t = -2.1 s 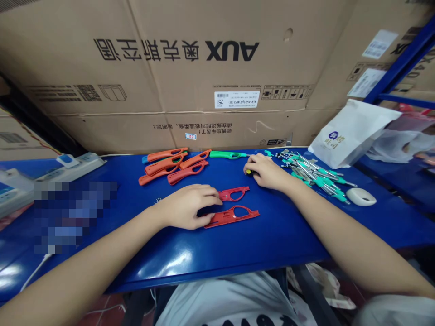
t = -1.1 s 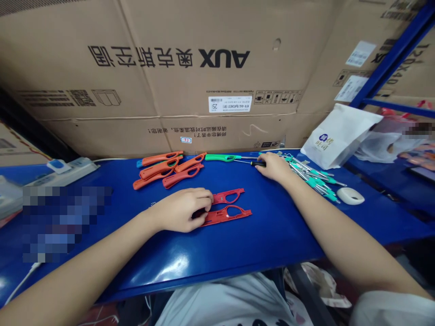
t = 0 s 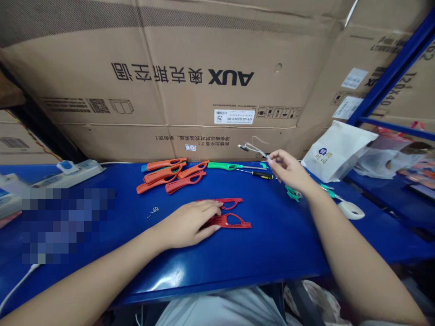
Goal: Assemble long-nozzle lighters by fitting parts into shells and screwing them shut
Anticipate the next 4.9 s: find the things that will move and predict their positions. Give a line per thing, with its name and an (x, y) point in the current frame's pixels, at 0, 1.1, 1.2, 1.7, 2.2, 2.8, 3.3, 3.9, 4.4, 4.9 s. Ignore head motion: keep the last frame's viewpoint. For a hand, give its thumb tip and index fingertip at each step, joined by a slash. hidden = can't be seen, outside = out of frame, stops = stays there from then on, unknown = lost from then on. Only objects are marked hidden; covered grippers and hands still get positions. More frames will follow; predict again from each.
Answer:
red lighter shell half: (222, 222) (211, 217) (211, 217) (211, 217) (215, 215) (213, 217) stops
metal nozzle with wires and teal collar: (266, 158) (235, 197) (236, 200) (238, 210) (239, 214) (238, 212) (239, 208) (242, 210) (236, 212) (236, 212)
left hand: (217, 227)/(222, 220) (207, 194)/(208, 191) (209, 195)/(210, 194) (214, 203)/(215, 203) (215, 214)/(220, 210) (213, 211)/(217, 210) (214, 210)/(217, 209) (215, 209)/(217, 209) stops
right hand: (266, 161)/(268, 161) (233, 199)/(231, 202) (233, 204)/(232, 203) (239, 215)/(237, 217) (244, 215)/(244, 216) (241, 214)/(239, 216) (240, 210)/(237, 212) (236, 215)/(232, 210) (230, 221)/(226, 220) (229, 218)/(226, 216)

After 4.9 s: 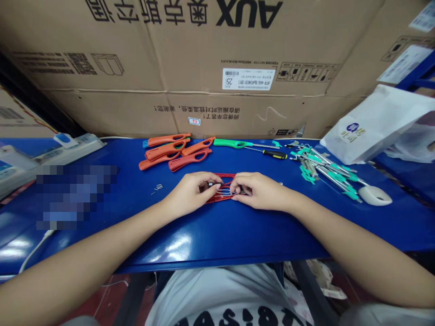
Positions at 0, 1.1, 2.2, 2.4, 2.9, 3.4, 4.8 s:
metal nozzle with wires and teal collar: (243, 192) (241, 192) (242, 193) (242, 193) (240, 195) (239, 199) (235, 200)
left hand: (220, 186)/(223, 185) (221, 187)/(223, 186) (218, 192)/(223, 190) (220, 193)/(225, 192) (219, 193)/(224, 193) (217, 196)/(224, 195) (221, 202)/(225, 206)
right hand: (235, 198)/(232, 195) (232, 198)/(229, 196) (242, 192)/(243, 191) (242, 192)/(243, 194) (232, 201)/(229, 200) (241, 198)/(236, 192) (238, 201)/(231, 202)

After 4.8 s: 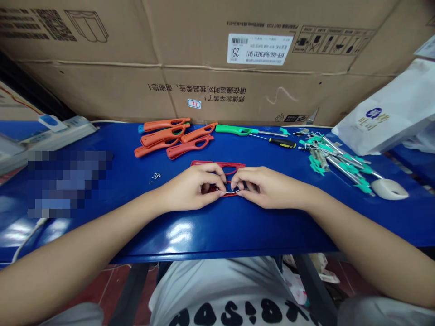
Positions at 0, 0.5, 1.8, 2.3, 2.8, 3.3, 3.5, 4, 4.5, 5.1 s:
red lighter shell half: (224, 190) (224, 190) (224, 190) (224, 190) (216, 193) (215, 193) (217, 193) (220, 190) stops
metal nozzle with wires and teal collar: (238, 191) (237, 192) (236, 192) (236, 193) (237, 191) (253, 186) (256, 186) (259, 186) stops
left hand: (223, 193)/(227, 197) (222, 194)/(224, 197) (219, 196)/(225, 199) (221, 192)/(225, 196) (217, 188)/(218, 184) (219, 187)/(222, 186) (221, 188)/(224, 187) (224, 195)/(228, 190) (222, 196)/(227, 193) (223, 196)/(230, 189)
right hand: (241, 192)/(234, 193) (240, 192)/(237, 196) (239, 191)/(232, 195) (242, 191)/(234, 196) (241, 192)/(235, 194) (234, 187)/(232, 186) (232, 188)/(229, 187) (232, 184)/(230, 189) (237, 184)/(238, 190) (236, 185)/(237, 190)

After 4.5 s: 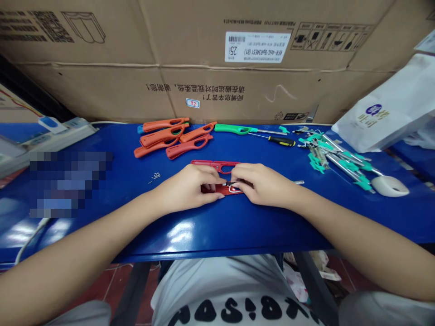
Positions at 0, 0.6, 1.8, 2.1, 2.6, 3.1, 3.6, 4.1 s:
red lighter shell half: (221, 189) (221, 189) (225, 191) (223, 192) (218, 193) (222, 198) stops
metal nozzle with wires and teal collar: (261, 186) (261, 185) (246, 191) (249, 192) (243, 195) stops
right hand: (236, 183)/(237, 189) (235, 184)/(236, 188) (232, 184)/(236, 185) (232, 186)/(240, 185) (246, 195)/(239, 197) stops

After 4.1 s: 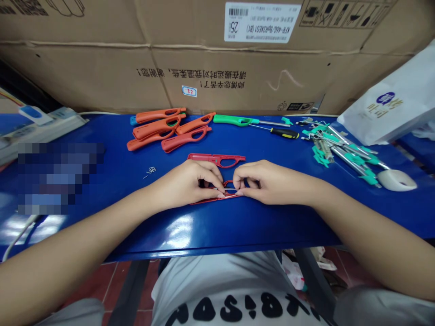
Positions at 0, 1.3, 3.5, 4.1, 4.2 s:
red lighter shell half: (220, 195) (218, 191) (219, 182) stops
metal nozzle with wires and teal collar: (242, 192) (244, 189) (270, 180) stops
teal plastic trigger: hidden hidden (318, 154) (261, 155) (235, 173)
left hand: (224, 195)/(227, 195) (224, 193)/(227, 193) (213, 190)/(226, 180) (223, 181)/(230, 172) (228, 182)/(233, 167)
right hand: (244, 191)/(240, 193) (245, 189)/(240, 190) (316, 151)/(316, 148) (259, 147)/(264, 149) (238, 163)/(242, 164)

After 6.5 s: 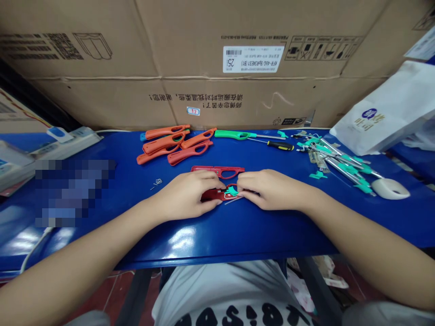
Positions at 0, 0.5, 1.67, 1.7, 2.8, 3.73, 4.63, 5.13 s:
metal nozzle with wires and teal collar: (238, 198) (238, 198) (240, 198) (240, 198) (246, 190) (266, 185) stops
small clear gas tank with valve: hidden hidden hidden hidden hidden hidden (243, 178) (225, 184)
left hand: (217, 201)/(226, 192) (216, 201)/(227, 192) (220, 202)/(235, 189) (220, 201)/(236, 190) (222, 195)/(232, 189) (220, 195)/(233, 187) (228, 193)/(233, 171) (219, 191)/(225, 187)
right hand: (241, 194)/(244, 198) (240, 194)/(244, 198) (240, 194)/(241, 198) (240, 194)/(241, 197) (241, 198)/(238, 192) unknown

